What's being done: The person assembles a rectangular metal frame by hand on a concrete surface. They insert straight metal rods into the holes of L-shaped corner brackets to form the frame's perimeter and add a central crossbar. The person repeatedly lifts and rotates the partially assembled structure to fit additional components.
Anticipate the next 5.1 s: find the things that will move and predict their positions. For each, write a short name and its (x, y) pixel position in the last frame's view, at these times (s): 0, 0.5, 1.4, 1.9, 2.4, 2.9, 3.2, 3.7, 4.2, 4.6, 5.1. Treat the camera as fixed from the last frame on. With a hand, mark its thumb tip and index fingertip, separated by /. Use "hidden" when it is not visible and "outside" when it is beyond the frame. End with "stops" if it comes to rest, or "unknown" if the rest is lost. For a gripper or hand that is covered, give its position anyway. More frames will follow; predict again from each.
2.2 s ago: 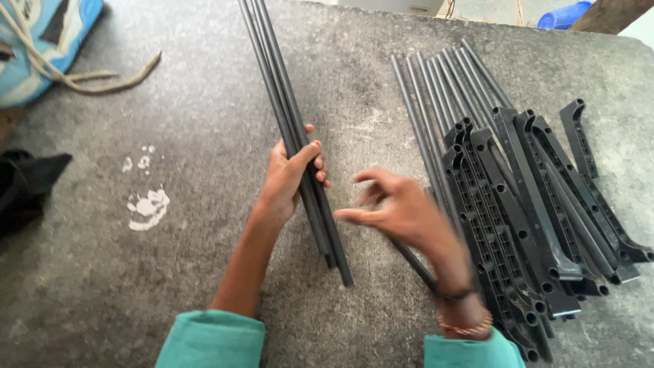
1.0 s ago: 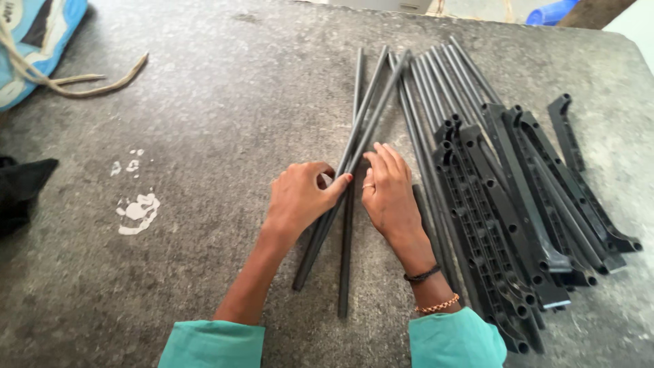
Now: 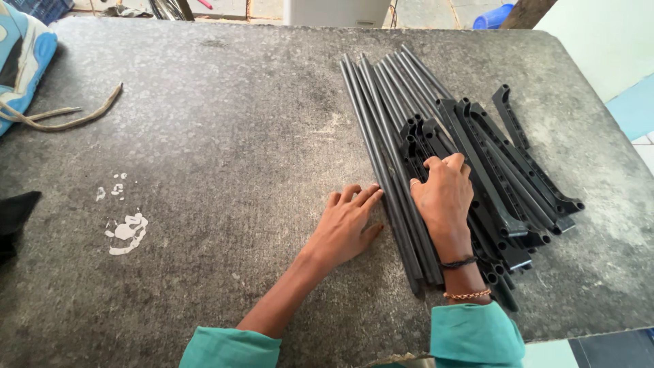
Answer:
black bracket with holes: (441, 199) (443, 186) (373, 197) (307, 177) (312, 184) (327, 185) (354, 187) (263, 164) (256, 153) (238, 141) (223, 140)
short gray rod: hidden hidden hidden hidden hidden hidden hidden (322, 217) (314, 198) (315, 207) (310, 212)
black bracket with holes: hidden (462, 192) (402, 192) (456, 196) hidden hidden hidden hidden hidden hidden hidden
left hand: (379, 228)/(376, 187) (379, 223)/(377, 186) (373, 190)/(383, 183) (315, 157)/(312, 165) (323, 165)/(318, 177) (332, 171)/(332, 175) (356, 176)/(364, 177) (256, 144)/(269, 149) (263, 141)/(259, 135) (233, 134)/(242, 122) (212, 133)/(234, 149)
right hand: (413, 182)/(429, 166) (428, 181)/(448, 172) (370, 149)/(402, 148) (454, 170)/(467, 149) (403, 228)/(390, 168) (398, 218)/(407, 197) (400, 167)/(400, 171) (302, 190)/(314, 160) (289, 203)/(282, 189) (281, 215)/(276, 201) (280, 224)/(272, 208)

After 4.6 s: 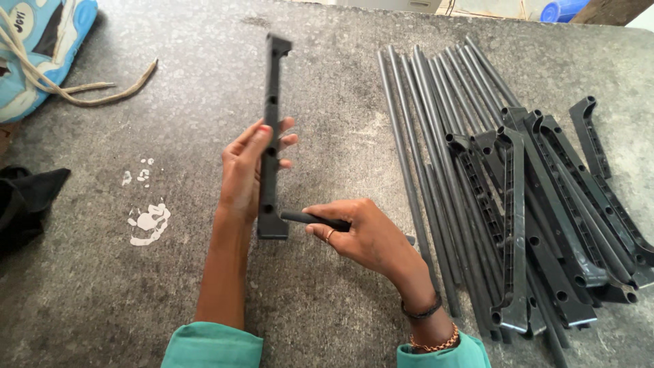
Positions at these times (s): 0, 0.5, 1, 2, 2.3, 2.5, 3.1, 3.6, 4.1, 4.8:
black bracket with holes: (271, 138) (255, 133) (250, 132) (306, 134) (306, 121) (315, 121) (265, 120) (284, 163) (304, 156) (290, 153)
short gray rod: (347, 226) (341, 231) (332, 236) (326, 233) (317, 242) (319, 244) (271, 243) (253, 276) (295, 296) (238, 307)
short gray rod: (441, 225) (441, 225) (441, 225) (441, 225) (441, 225) (441, 225) (439, 227) (437, 229) (449, 221) (443, 184)
left hand: (266, 131)/(277, 117) (243, 126)/(265, 145) (241, 124)/(257, 111) (293, 142)/(285, 163) (284, 135)/(275, 176) (292, 139)/(281, 172) (264, 154)/(243, 172) (270, 193)/(245, 164) (312, 163)/(304, 160) (307, 160)/(287, 166)
right hand: (308, 232)/(305, 213) (306, 241)/(299, 221) (293, 245)/(285, 230) (289, 217)/(298, 212) (290, 234)/(291, 211) (291, 235)/(294, 222) (385, 183)/(369, 184) (431, 192)/(440, 189) (445, 172)/(450, 190) (413, 160)/(419, 145)

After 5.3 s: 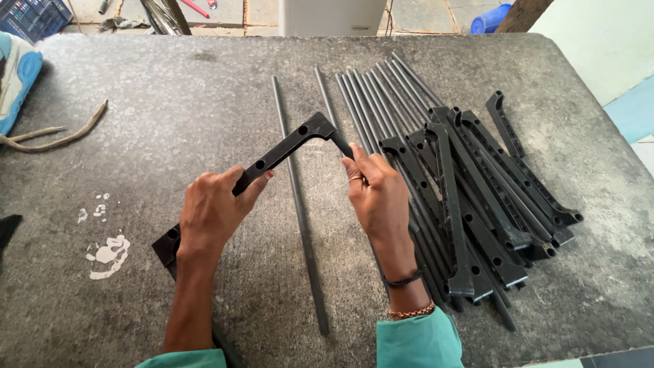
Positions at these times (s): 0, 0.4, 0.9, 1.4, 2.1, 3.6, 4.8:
black bracket with holes: (243, 179) (224, 188) (216, 177) (186, 195) (139, 223) (185, 133) (182, 167)
short gray rod: (212, 327) (180, 333) (147, 285) (105, 305) (27, 341) (182, 268) (250, 252)
short gray rod: (366, 182) (350, 192) (344, 203) (340, 209) (317, 242) (309, 80) (253, 96)
left hand: (268, 183)/(245, 190) (249, 194)/(220, 204) (283, 176)/(255, 142) (290, 139)/(281, 170) (297, 141)/(270, 178) (189, 151)/(187, 173) (200, 187)/(192, 201)
right hand: (344, 164)/(352, 146) (327, 173)/(325, 162) (328, 170)/(316, 170) (304, 185)/(311, 184) (299, 185)/(287, 208) (417, 142)/(369, 155) (413, 173)/(410, 158)

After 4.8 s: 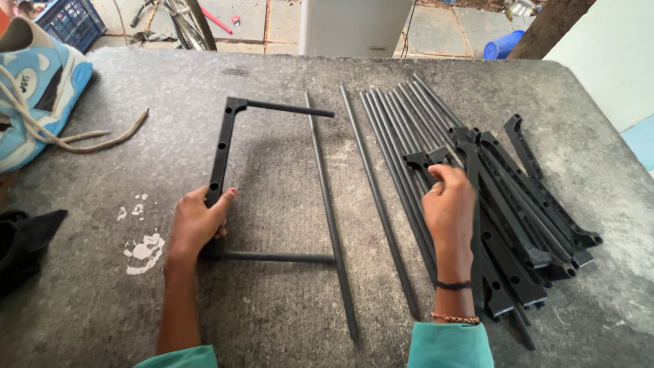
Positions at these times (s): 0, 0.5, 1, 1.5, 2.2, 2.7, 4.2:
black bracket with holes: (218, 172) (211, 177) (190, 180) (184, 170) (135, 202) (156, 215) (190, 201)
short gray rod: (276, 257) (263, 250) (236, 258) (222, 255) (220, 247) (247, 262) (270, 257)
short gray rod: (290, 108) (292, 117) (280, 122) (263, 122) (184, 123) (204, 133) (243, 127)
black bracket with holes: (473, 220) (486, 218) (408, 221) (301, 209) (290, 213) (301, 180) (307, 180)
left hand: (234, 191)/(224, 204) (218, 204)/(207, 183) (188, 201)/(170, 189) (246, 278)/(257, 258) (258, 248)/(253, 240) (288, 248)/(292, 250) (310, 248)/(306, 258)
right hand: (437, 187)/(434, 172) (450, 175)/(458, 156) (365, 199)/(358, 193) (302, 244)/(282, 252) (284, 255)/(304, 217) (311, 211)/(304, 210) (321, 199)/(312, 195)

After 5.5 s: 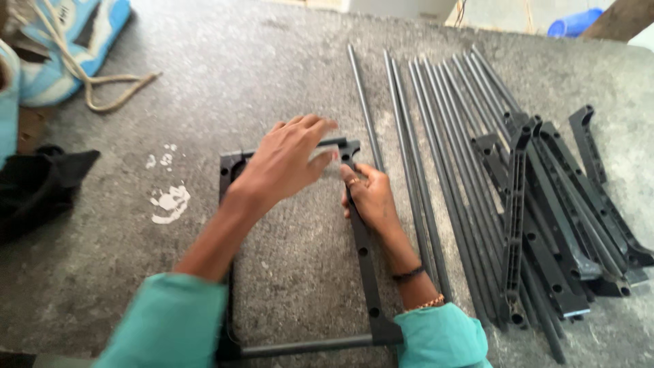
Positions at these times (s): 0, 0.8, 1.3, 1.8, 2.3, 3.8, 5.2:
black bracket with holes: (226, 245) (224, 235) (225, 238) (225, 240) (224, 241) (226, 272) (253, 116)
short gray rod: (307, 346) (343, 337) (326, 344) (319, 346) (319, 346) (305, 354) (138, 207)
short gray rod: (294, 147) (289, 148) (288, 150) (288, 149) (290, 148) (299, 161) (400, 152)
black bracket with holes: (362, 240) (366, 231) (367, 233) (367, 233) (368, 232) (366, 248) (283, 216)
left hand: (335, 153)/(335, 124) (325, 144)/(335, 134) (328, 147)/(337, 136) (329, 145)/(337, 136) (326, 143)/(315, 148) (298, 146)/(287, 120) (309, 130)/(314, 96)
right hand: (340, 168)/(339, 172) (350, 162)/(341, 169) (349, 163)/(340, 170) (350, 163)/(341, 169) (350, 163)/(341, 168) (364, 168)/(378, 154) outside

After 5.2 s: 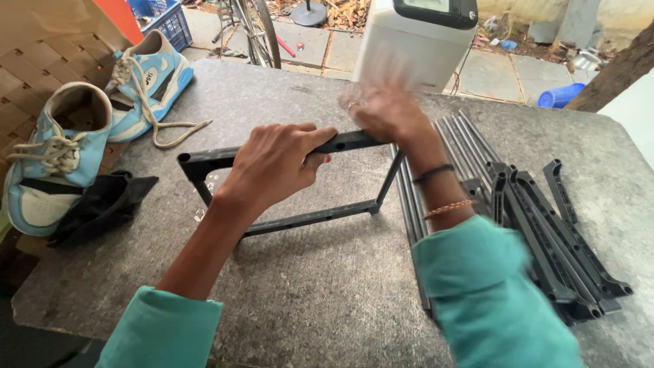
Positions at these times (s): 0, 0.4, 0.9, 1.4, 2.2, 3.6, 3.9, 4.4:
black bracket with holes: (291, 149) (291, 147) (300, 158) (278, 127) (256, 176) (228, 150) (245, 146) (252, 123)
short gray rod: (213, 204) (210, 208) (213, 227) (238, 231) (270, 264) (255, 204) (261, 202) (259, 189)
short gray rod: (389, 176) (385, 175) (386, 191) (362, 148) (326, 148) (280, 102) (303, 108) (322, 106)
black bracket with holes: (307, 219) (298, 221) (300, 235) (328, 226) (342, 215) (303, 147) (317, 155) (330, 161)
short gray rod: hidden hidden hidden hidden (466, 292) (361, 228) (360, 227) (358, 244)
left hand: (328, 159)/(332, 138) (258, 70)/(235, 47) (296, 170)/(276, 146) (268, 151)/(250, 152) (257, 196)/(232, 185) (306, 174)/(299, 187) (315, 179)/(305, 192) (321, 188)/(310, 195)
right hand: (356, 58)/(382, 29) (341, 92)/(340, 94) (401, 74)/(398, 70) (448, 242)/(459, 229) (450, 263)/(464, 261) (336, 222)/(334, 207) (333, 223)/(334, 209) (329, 235)/(334, 225)

